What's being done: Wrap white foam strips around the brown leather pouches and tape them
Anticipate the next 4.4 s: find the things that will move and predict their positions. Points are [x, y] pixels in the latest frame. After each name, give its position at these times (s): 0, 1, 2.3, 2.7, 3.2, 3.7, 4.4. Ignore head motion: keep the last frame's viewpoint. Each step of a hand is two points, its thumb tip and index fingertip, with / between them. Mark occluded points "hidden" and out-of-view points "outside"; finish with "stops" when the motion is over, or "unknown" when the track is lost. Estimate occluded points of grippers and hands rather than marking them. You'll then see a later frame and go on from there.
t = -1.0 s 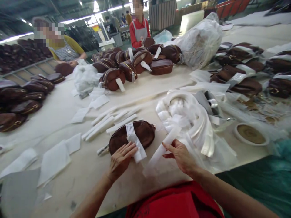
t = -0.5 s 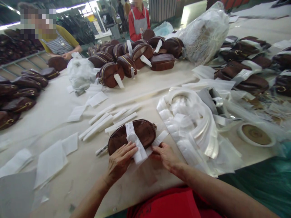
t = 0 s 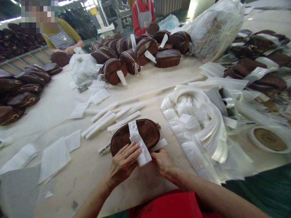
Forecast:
wide white foam strip: [154, 150] [142, 155] stops
left hand: [137, 160]/[141, 150] [135, 158]/[139, 154] [134, 159]/[138, 155] [134, 161]/[139, 154] [140, 159]/[140, 155] [141, 154]/[140, 156] [141, 155]/[142, 152]
right hand: [145, 151]/[146, 152] [149, 158]/[143, 160] [144, 160]/[139, 154] [144, 153]/[139, 154] [143, 155]/[140, 154] [150, 157]/[141, 154] [152, 174]/[148, 176]

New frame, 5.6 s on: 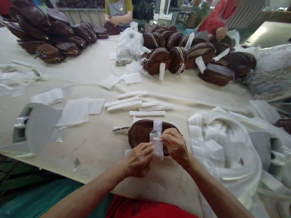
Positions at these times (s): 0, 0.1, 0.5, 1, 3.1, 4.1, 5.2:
brown leather pouch: [155, 136] [154, 137] [154, 136] [155, 136] [149, 137] [155, 138] [155, 136]
left hand: [150, 162]/[155, 157] [150, 162]/[155, 157] [156, 153]/[153, 155] [156, 148]/[160, 139] [157, 148]/[165, 140] [155, 150]/[159, 141] [157, 149]/[158, 146]
right hand: [162, 137]/[159, 141] [160, 134]/[159, 138] [158, 131]/[159, 138] [160, 131]/[159, 137] outside [160, 127]/[160, 130] [160, 147]/[151, 140]

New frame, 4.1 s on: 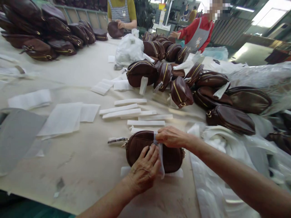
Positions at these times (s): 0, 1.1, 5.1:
left hand: [155, 167]/[160, 156] [158, 167]/[159, 163] unknown
right hand: [161, 140]/[160, 143] [162, 164]/[151, 156] outside

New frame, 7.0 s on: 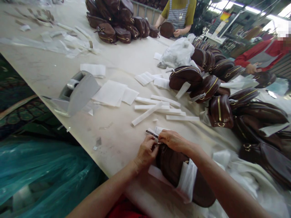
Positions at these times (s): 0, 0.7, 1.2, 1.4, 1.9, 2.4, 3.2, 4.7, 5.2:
small tag with white string: [159, 131] [154, 130] [153, 130] [153, 131] [154, 131] [157, 131] [158, 138] [156, 138] [152, 137]
left hand: [156, 146]/[158, 146] [143, 142]/[143, 146] [144, 140]/[144, 146] [147, 140]/[144, 132] [156, 143]/[154, 145] [153, 139]/[152, 140] [150, 140]/[148, 141] [147, 141]/[148, 142] [144, 137]/[147, 134]
right hand: [161, 140]/[158, 143] [157, 144]/[153, 145] [157, 143]/[155, 146] [157, 142]/[156, 145] [157, 142]/[157, 144] [162, 142]/[159, 144] [166, 139]/[161, 135] [160, 135]/[159, 134] [165, 138]/[165, 142]

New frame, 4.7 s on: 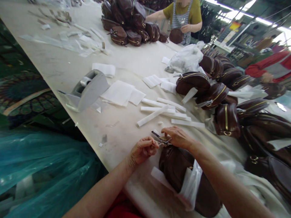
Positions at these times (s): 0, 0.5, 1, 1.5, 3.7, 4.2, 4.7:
small tag with white string: [161, 140] [157, 139] [165, 141] [175, 141] hidden hidden hidden
brown leather pouch: [227, 121] [227, 121] [227, 121] [227, 121] [227, 121] [230, 119] [281, 167]
left hand: [153, 143]/[153, 144] [150, 138]/[153, 136] [171, 146]/[169, 136] [166, 139]/[164, 140] unknown
right hand: [165, 138]/[163, 137] [170, 142]/[169, 145] [168, 141]/[168, 140] [176, 139]/[172, 138] outside [222, 123]/[239, 114] outside

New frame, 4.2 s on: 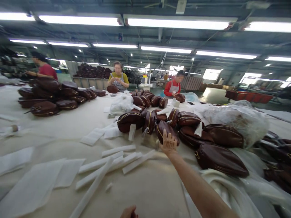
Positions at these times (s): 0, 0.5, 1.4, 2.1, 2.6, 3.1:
brown leather pouch: [167, 134] [204, 157] outside outside outside outside
right hand: [162, 143]/[165, 131] [224, 167]/[223, 158] outside outside/[164, 217] [150, 177]/[149, 178] [150, 167]/[148, 166]

